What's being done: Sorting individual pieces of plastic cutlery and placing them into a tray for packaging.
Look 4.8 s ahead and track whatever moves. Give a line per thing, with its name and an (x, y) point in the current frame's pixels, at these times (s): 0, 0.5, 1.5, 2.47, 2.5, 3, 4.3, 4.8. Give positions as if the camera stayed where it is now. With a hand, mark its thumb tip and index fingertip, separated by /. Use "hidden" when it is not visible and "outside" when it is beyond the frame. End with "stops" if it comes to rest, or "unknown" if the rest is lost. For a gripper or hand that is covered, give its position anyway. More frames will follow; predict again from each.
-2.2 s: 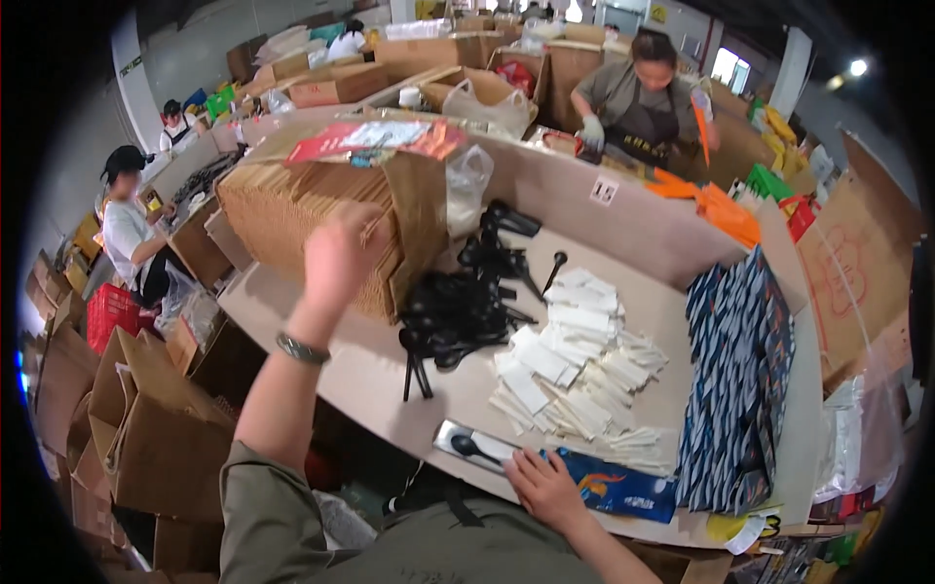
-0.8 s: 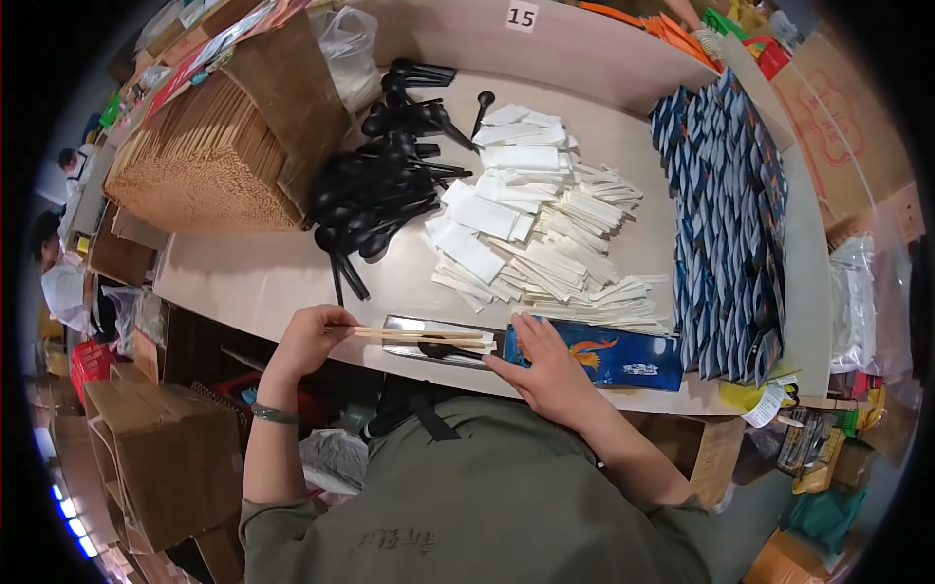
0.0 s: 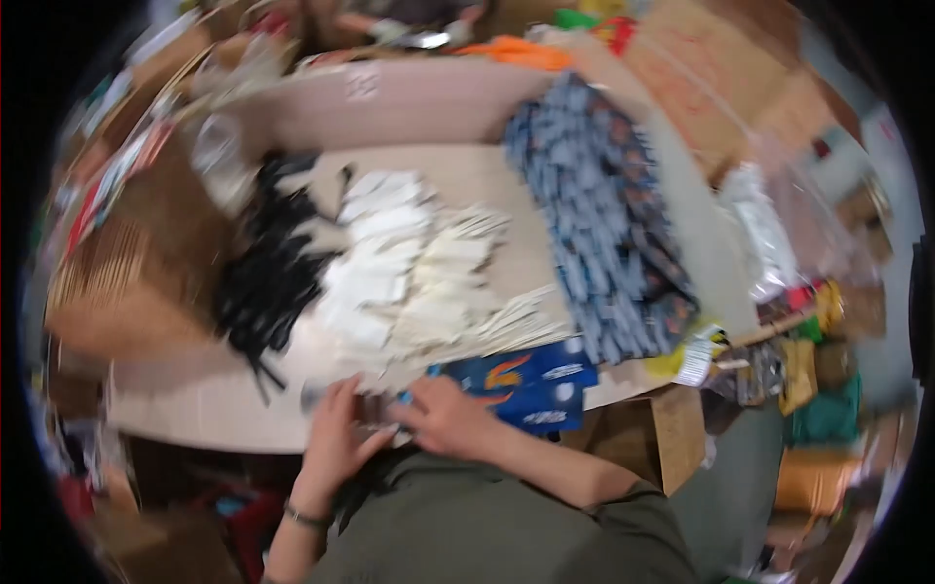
metal loading tray: (358, 404) (381, 375) (373, 421) (347, 418) stops
blue printed pouch: (504, 404) (668, 238) hidden hidden hidden hidden hidden hidden
blue printed pouch: (526, 365) (526, 365) (508, 378) stops
black plastic spoon: hidden hidden hidden hidden hidden (288, 361) (359, 423) (347, 419)
left hand: (387, 437)/(359, 378) (391, 430)/(383, 412) (399, 444)/(389, 393) (286, 387)/(277, 362) (272, 382)/(265, 359) (292, 351)/(289, 340) (346, 411)/(344, 404) (134, 237)/(132, 244)
right hand: (421, 431)/(405, 414) (559, 275)/(573, 254) (408, 403)/(418, 403) (441, 325)/(452, 320) (446, 321)/(456, 316) (466, 287)/(470, 280) (413, 402)/(404, 377) (406, 430)/(386, 408)

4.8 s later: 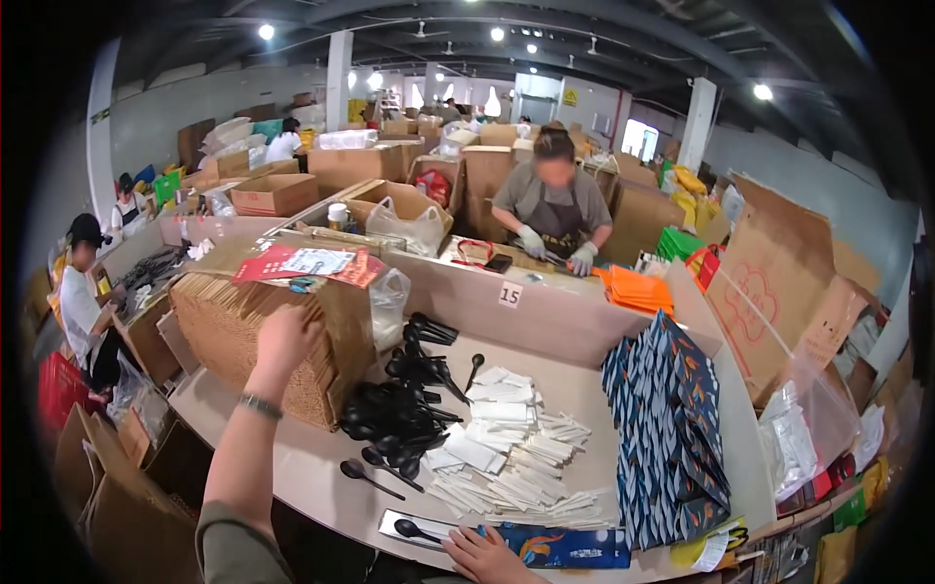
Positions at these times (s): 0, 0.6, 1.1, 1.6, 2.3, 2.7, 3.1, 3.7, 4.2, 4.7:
metal loading tray: (424, 533) (424, 533) (424, 533) (411, 514) (460, 489) (512, 550) (459, 534) (424, 539) stops
blue printed pouch: (562, 547) (562, 547) (551, 554) (539, 561) (719, 442) hidden hidden hidden hidden hidden
black plastic spoon: (418, 533) (418, 533) (418, 533) (449, 534) hidden hidden hidden hidden hidden hidden
black plastic spoon: (367, 477) (367, 477) (367, 477) (367, 477) (367, 477) (367, 477) (367, 477) (367, 477) (374, 482) (384, 486)
pair of wooden chopsticks: hidden (275, 349) (428, 534) (449, 527) hidden hidden hidden hidden hidden hidden
white napkin and wrapped toothpick: hidden hidden hidden hidden hidden hidden hidden hidden (476, 446) (429, 528)
left hand: (307, 319)/(302, 322) (258, 407)/(270, 406) (397, 531)/(392, 526) (453, 546)/(445, 522) (446, 537)/(433, 526) (493, 581)/(487, 571) (436, 558)/(433, 523) outside (366, 483)/(373, 474) (378, 493)/(378, 489)
right hand: (453, 567)/(445, 544) (470, 560)/(457, 548) (468, 567)/(453, 549) (465, 567)/(467, 545) (649, 409)/(665, 411) (494, 558)/(503, 549) (501, 541)/(511, 545) (519, 503)/(529, 500) (484, 461)/(484, 461) (452, 531)/(457, 530)

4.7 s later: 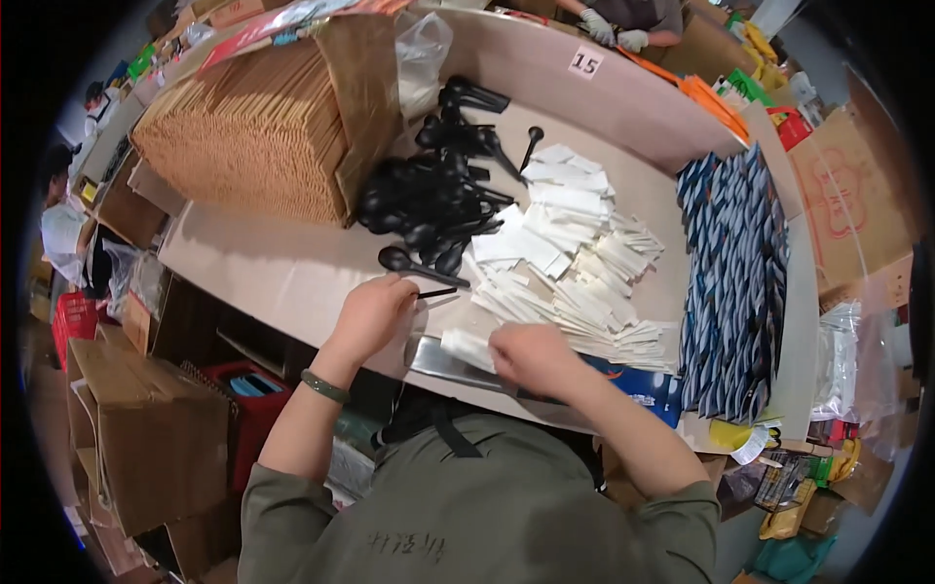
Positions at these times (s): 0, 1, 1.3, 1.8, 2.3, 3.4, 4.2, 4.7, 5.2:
metal loading tray: (460, 365) (460, 365) (460, 365) (460, 365) (463, 356) (511, 338) (504, 373) (462, 364) (462, 364)
blue printed pouch: (606, 387) (606, 387) (606, 387) (606, 387) (584, 396) (763, 300) hidden hidden hidden
blue printed pouch: hidden hidden hidden hidden hidden (619, 394) (607, 392) (602, 389) (594, 386)
black plastic spoon: (416, 295) (455, 364) (455, 364) (455, 364) (466, 372) hidden hidden hidden hidden
left hand: (409, 306)/(409, 301) (316, 92)/(312, 92) (311, 105)/(310, 110) (382, 344)/(386, 343) (449, 353)/(433, 326) (490, 397)/(472, 375) (471, 399)/(471, 345) (553, 420)/(584, 361) (443, 295)/(441, 274)
right hand: (499, 358)/(504, 355) (502, 398)/(492, 377) (507, 402)/(498, 383) (526, 394)/(504, 379) (509, 403)/(520, 377) (760, 280)/(767, 279) (544, 374)/(554, 379) (593, 327)/(604, 324) (565, 265)/(570, 265)

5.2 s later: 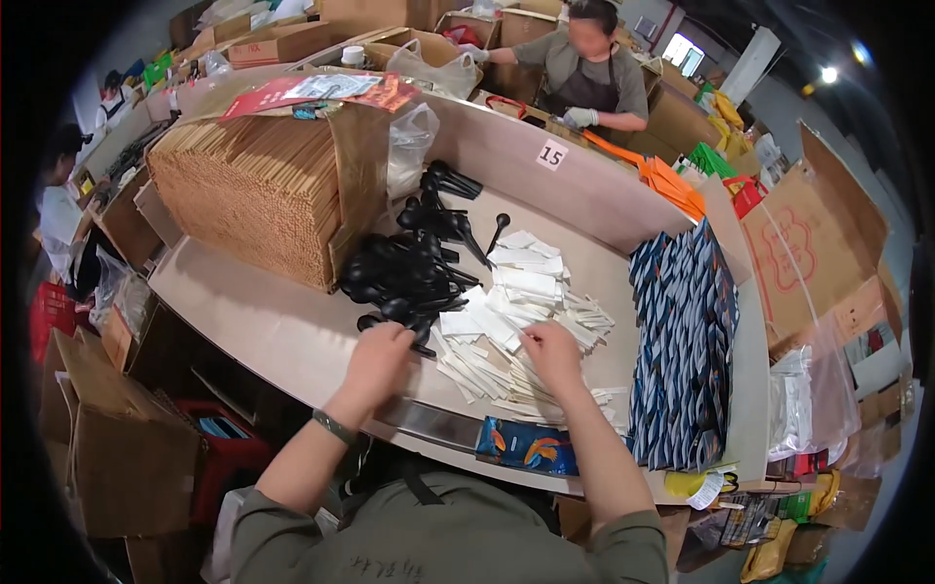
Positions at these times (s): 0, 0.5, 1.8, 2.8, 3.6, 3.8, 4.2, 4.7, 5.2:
metal loading tray: (428, 425) (428, 425) (428, 425) (428, 425) (421, 406) (436, 429) (486, 397) (487, 418) (443, 445)
blue printed pouch: (548, 450) (548, 450) (548, 450) (548, 450) (540, 461) (551, 458) (723, 358) hidden hidden
black plastic spoon: (397, 337) (393, 350) (426, 425) (426, 425) hidden hidden hidden hidden hidden
white napkin and wrapped toothpick: (507, 328) (456, 366) (437, 416) (437, 416) hidden hidden hidden hidden hidden
left hand: (411, 361)/(411, 341) (385, 349)/(388, 342) (310, 178)/(309, 174) (351, 399)/(351, 395) (464, 441)/(460, 422) (443, 436)/(443, 393) (470, 448)/(449, 426) (455, 452)/(447, 429) (414, 471)/(430, 426)
right hand: (523, 339)/(527, 338) (476, 374)/(482, 375) (459, 457)/(452, 436) (479, 458)/(464, 440) (467, 455)/(471, 432) (470, 462)/(458, 438) (676, 333)/(689, 335) (499, 452)/(521, 455) (483, 444)/(489, 448)

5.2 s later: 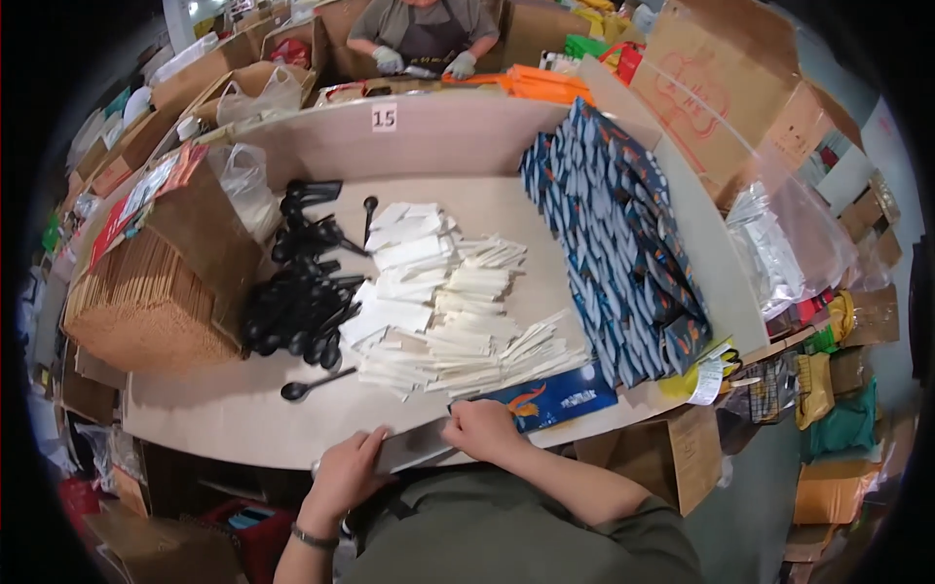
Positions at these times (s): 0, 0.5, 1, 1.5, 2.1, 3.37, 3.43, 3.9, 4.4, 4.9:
metal loading tray: (405, 447) (388, 442) (388, 442) (388, 442) (388, 442) (388, 442) (388, 442) (388, 442) (388, 428) (391, 439)
blue printed pouch: (544, 404) (525, 406) (525, 406) (525, 406) (525, 406) (525, 406) (525, 406) (525, 406) (514, 422) (530, 427)
black plastic spoon: (313, 384) (322, 383) (313, 393) hidden hidden (295, 393) stops
black plastic spoon: hidden hidden (334, 364) (329, 364) (323, 367) (386, 441) (386, 441) (386, 441) (400, 439) hidden
pair of wooden chopsticks: hidden hidden hidden hidden hidden hidden hidden (375, 431) (389, 415) hidden
white napkin and wrapped toothpick: hidden hidden (407, 311) (378, 381) (383, 442) (408, 432) (408, 432) (408, 432) (404, 424) hidden
left hand: (393, 482)/(385, 434) (316, 396)/(308, 380) (323, 396)/(316, 392) (313, 391)/(306, 383) (306, 393)/(303, 382) (163, 265)/(164, 261) (154, 267)/(155, 261) (318, 451)/(321, 448) (369, 419)/(347, 406) (409, 446)/(394, 403)
right hand: (446, 428)/(455, 428) (446, 337)/(455, 331) (428, 316)/(436, 313) (401, 382)/(414, 378) (422, 441)/(411, 416) (449, 458)/(424, 444) (451, 458)/(426, 446) (451, 453)/(425, 438) (438, 459)/(432, 429) (445, 451)/(429, 433)

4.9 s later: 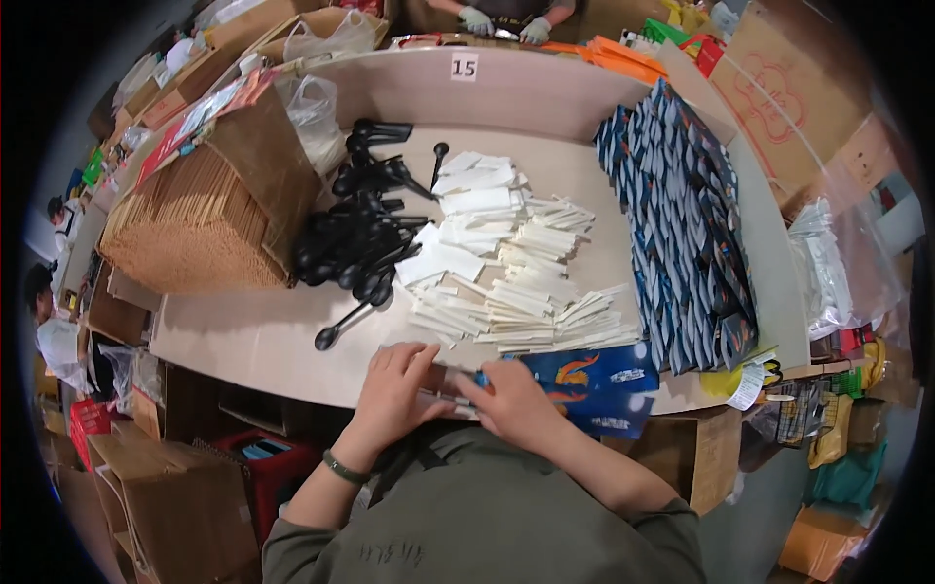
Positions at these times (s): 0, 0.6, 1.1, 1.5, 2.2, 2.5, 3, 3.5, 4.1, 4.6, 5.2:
metal loading tray: (431, 387) (466, 384) (458, 369) (430, 389) (411, 384) stops
black plastic spoon: (339, 327) (339, 327) (339, 327) (339, 327) (342, 319) (359, 329) (350, 319) (350, 327) (349, 325) (432, 377) (418, 377)
white napkin and wrapped toothpick: hidden hidden hidden hidden hidden hidden (456, 257) (457, 275) (424, 384) (432, 371) (432, 371)
left hand: (447, 397)/(441, 351) (479, 424)/(477, 401) (440, 408)/(421, 369) (435, 422)/(442, 362) (351, 331)/(345, 325) (363, 340)/(356, 337) (357, 326)/(348, 328) (358, 333)/(348, 339) (352, 330)/(344, 330) (411, 373)/(406, 372) (220, 191)/(217, 189)
right hand: (482, 409)/(470, 387) (564, 398)/(568, 369) (498, 386)/(518, 382) (476, 387)/(484, 386) (542, 285)/(551, 285) (549, 290)/(547, 281) (478, 267)/(486, 267) (476, 272)/(483, 274) (449, 387)/(455, 382) (487, 391)/(478, 360) (471, 403)/(454, 381)

